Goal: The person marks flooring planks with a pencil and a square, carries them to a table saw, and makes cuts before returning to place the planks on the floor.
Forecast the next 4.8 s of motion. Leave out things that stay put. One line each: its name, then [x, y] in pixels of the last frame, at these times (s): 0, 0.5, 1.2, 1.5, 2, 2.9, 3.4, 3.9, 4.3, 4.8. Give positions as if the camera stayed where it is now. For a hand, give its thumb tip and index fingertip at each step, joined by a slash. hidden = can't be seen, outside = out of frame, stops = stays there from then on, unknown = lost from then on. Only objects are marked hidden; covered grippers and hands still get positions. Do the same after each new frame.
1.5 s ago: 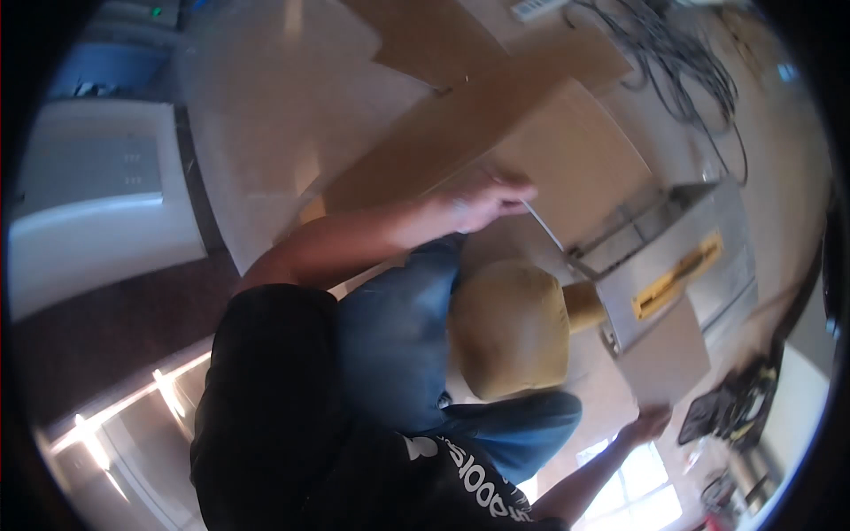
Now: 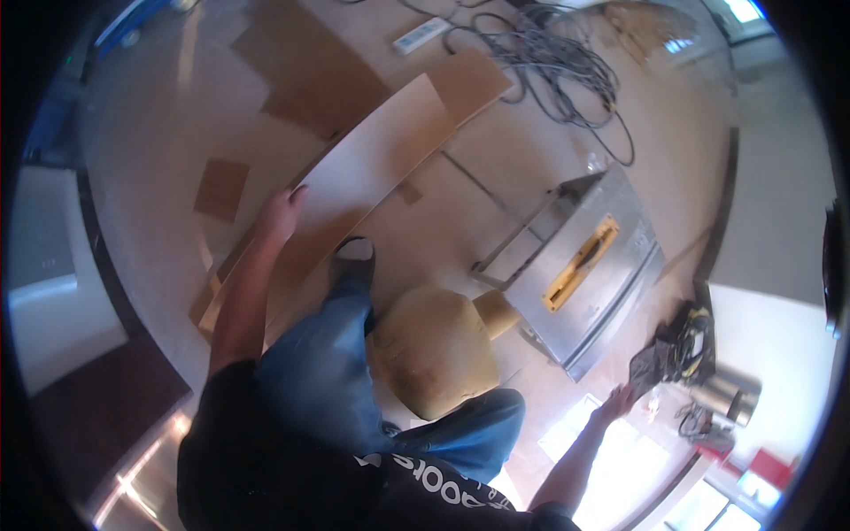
medium wood-look flooring plank: [352, 179] [682, 225] [608, 165] [608, 170] [611, 180] [613, 195] [621, 213] [615, 218] [610, 224] [598, 226]
left hand: [304, 188]/[292, 201] [443, 48]/[422, 18] [570, 157]/[568, 151] [576, 179]/[573, 168] [579, 184]/[577, 173] [570, 194]/[568, 179] [556, 206]/[555, 191] [543, 216]/[542, 202] [536, 224]/[536, 209] [524, 235]/[526, 222]
right hand: [627, 386]/[626, 382] [729, 311]/[720, 287] [670, 277]/[663, 283] [653, 283]/[654, 284] [656, 283]/[657, 280] [650, 294]/[651, 292] [642, 307]/[642, 302] [635, 317]/[637, 312] [629, 324]/[630, 319] [620, 332]/[624, 327]

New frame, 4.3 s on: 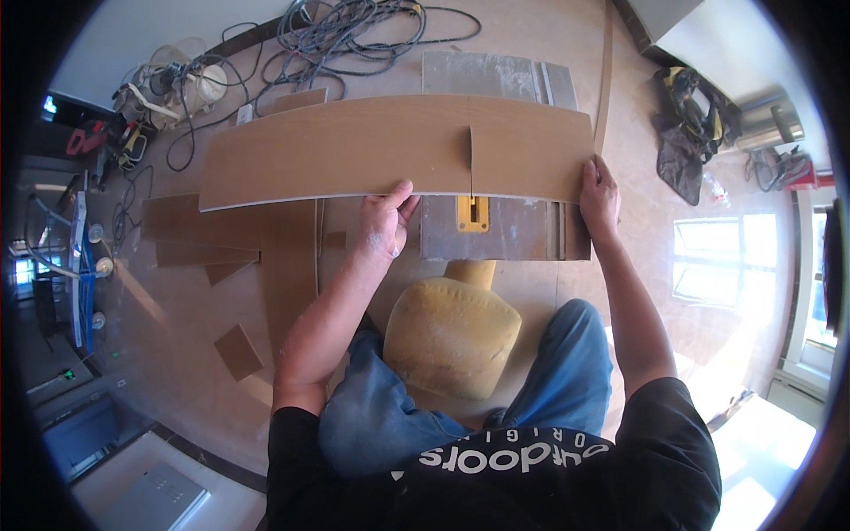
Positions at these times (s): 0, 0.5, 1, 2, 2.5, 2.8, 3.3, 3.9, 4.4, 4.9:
medium wood-look flooring plank: [392, 146] [379, 164] [354, 177] [189, 380] [193, 383] [228, 285] stops
long wood-look flooring plank: [290, 242] [290, 242] [290, 242] [290, 242] [290, 242] [290, 242] [229, 270] [406, 193] [391, 187] [360, 111]
short wood-look plank offcut: hidden [532, 165] [531, 175] [644, 187] hidden hidden hidden hidden hidden hidden
left hand: [407, 183]/[399, 171] [405, 202]/[399, 190] [403, 214]/[397, 207] [267, 283]/[267, 285] [253, 329]/[258, 328] [282, 293]/[283, 298] [225, 329]/[233, 340] [258, 196]/[242, 211] [257, 247]/[268, 255] [264, 154]/[267, 148]
right hand: [591, 164]/[593, 156] [590, 180]/[593, 169] [589, 190]/[594, 180] [648, 227]/[655, 223] [631, 233]/[629, 242] [655, 232]/[651, 237] [675, 127]/[672, 118] [741, 134]/[722, 126] [668, 135]/[658, 130] [593, 71]/[598, 68]

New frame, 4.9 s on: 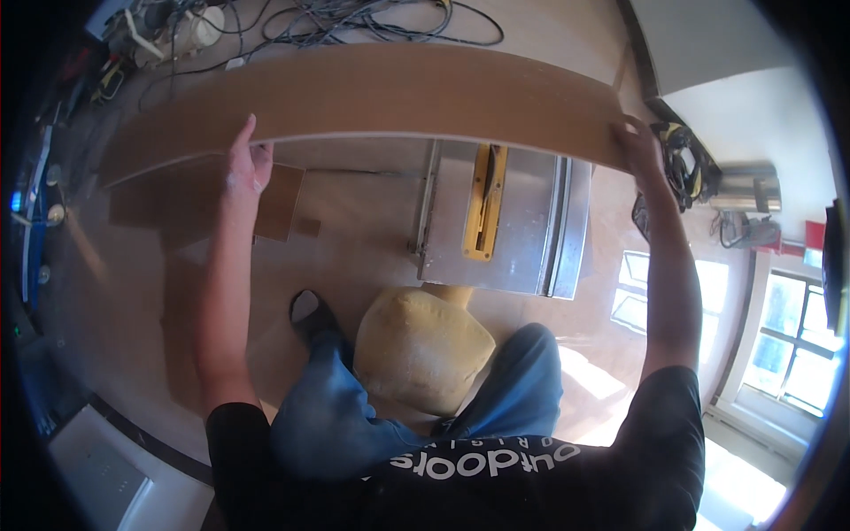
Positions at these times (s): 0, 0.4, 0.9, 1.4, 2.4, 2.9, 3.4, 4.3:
long wood-look flooring plank: [365, 93] [373, 78] [380, 77] [377, 76] [380, 82] [382, 93] [376, 106] [373, 135]
left hand: [251, 117]/[254, 111] [271, 93]/[268, 86] [268, 90]/[265, 82] [268, 91]/[262, 84] [265, 96]/[258, 87] [259, 108]/[255, 99] [252, 130]/[247, 114] [244, 151]/[241, 138]
right hand: [615, 121]/[617, 118] [591, 143]/[602, 141] [593, 147]/[600, 144] [595, 147]/[600, 144] [593, 154]/[599, 151] [591, 163]/[599, 161] [590, 176]/[596, 172] [588, 201]/[595, 194]

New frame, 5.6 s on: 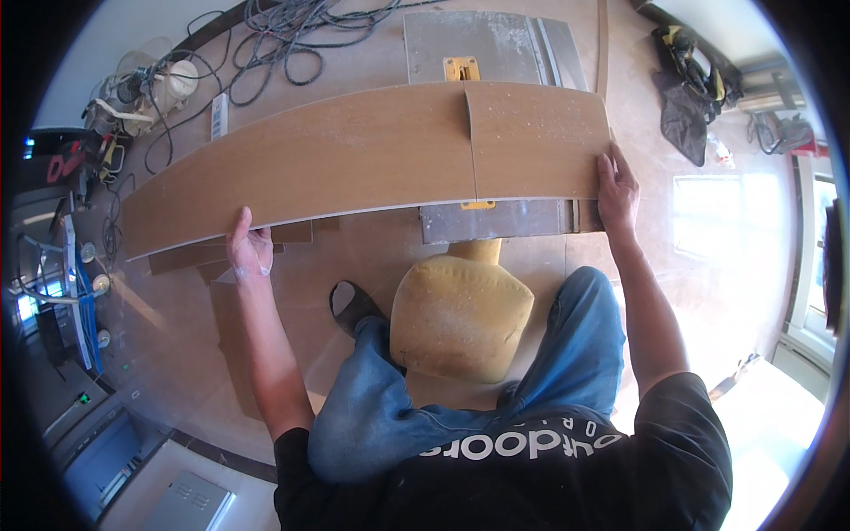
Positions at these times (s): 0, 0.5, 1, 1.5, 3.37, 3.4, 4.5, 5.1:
medium wood-look flooring plank: [231, 332] [231, 332] hidden hidden [264, 339] [264, 335] [224, 523] [145, 481]
long wood-look flooring plank: [352, 155] [334, 165] [304, 230] [286, 266] [339, 49] [349, 38] [105, 323] [52, 343]
short wood-look plank offcut: [537, 141] [539, 150] [630, 131] [612, 165] hidden hidden hidden hidden
left hand: [246, 210]/[239, 197] [245, 221]/[238, 208] [207, 281]/[211, 262] [210, 310]/[219, 294] [262, 346]/[252, 341] [265, 347]/[259, 341] outside [162, 501]/[169, 502]
right hand: [603, 158]/[611, 147] [604, 167]/[613, 156] [661, 184]/[649, 185] [633, 90]/[641, 87] [515, 61]/[515, 51] [530, 66]/[527, 56] [65, 337]/[68, 307] [34, 323]/[35, 306]

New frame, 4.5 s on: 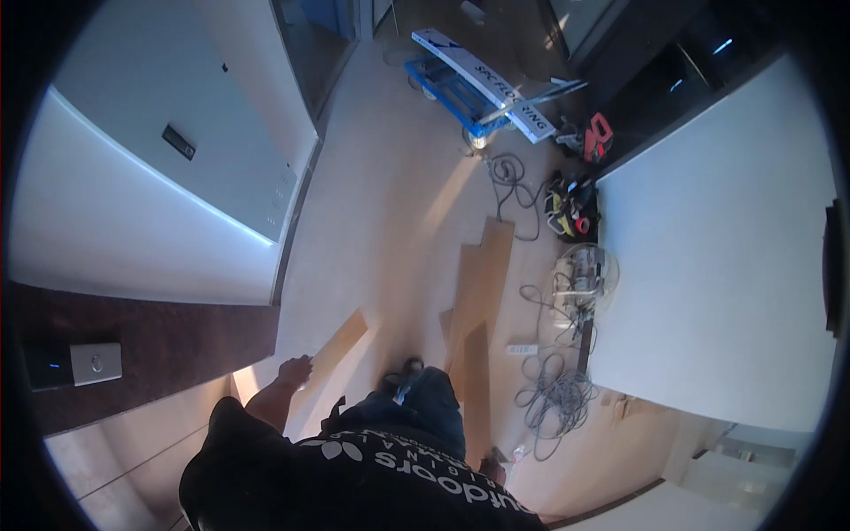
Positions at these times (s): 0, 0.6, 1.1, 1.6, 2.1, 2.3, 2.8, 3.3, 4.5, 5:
medium wood-look flooring plank: [329, 354] [356, 271] [363, 151] [360, 106] [318, 62] [307, 54] [275, 42] [241, 77] [259, 97] [260, 125]
long wood-look flooring plank: [477, 392] [491, 193] [467, 74] [412, 13] outside outside outside [285, 18] [275, 47] [254, 49]
left hand: [311, 371]/[309, 364] [342, 292]/[336, 289] [356, 160]/[351, 162] [358, 108]/[356, 113] [328, 56]/[324, 64] [315, 47]/[309, 54] [284, 29]/[279, 35] [237, 69]/[232, 75] [254, 86]/[250, 93] [254, 116]/[255, 123]
right hand: [484, 458]/[487, 464] [521, 247]/[528, 253] [501, 108]/[509, 112] [438, 20]/[444, 23] outside outside outside [296, 16]/[298, 16] [283, 49]/[289, 47] [243, 70]/[244, 70]

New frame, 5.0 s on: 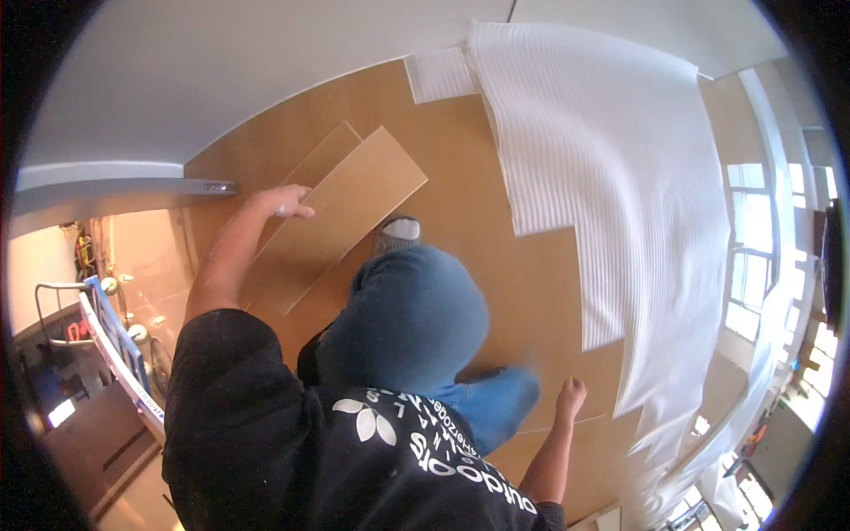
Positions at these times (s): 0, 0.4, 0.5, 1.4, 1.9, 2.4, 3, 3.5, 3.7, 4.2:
short wood-look plank piece: hidden hidden hidden [318, 119] [450, 79] [447, 80] [445, 85] stops
medium wood-look flooring plank: [332, 215] [346, 223] [350, 222] [361, 221] [388, 211] stops
left hand: [311, 215]/[314, 202] [318, 195]/[315, 203] [319, 185]/[321, 197] [285, 98]/[288, 105] [413, 64]/[412, 66] [418, 67]/[415, 72] stops
right hand: [570, 378]/[571, 379] [551, 272]/[556, 273] [543, 248]/[547, 249] [422, 173]/[432, 175] [485, 78]/[488, 79] [484, 81]/[487, 76] [438, 150]/[439, 129] [443, 160]/[439, 136] [441, 134]/[440, 110] [459, 123]/[462, 112]

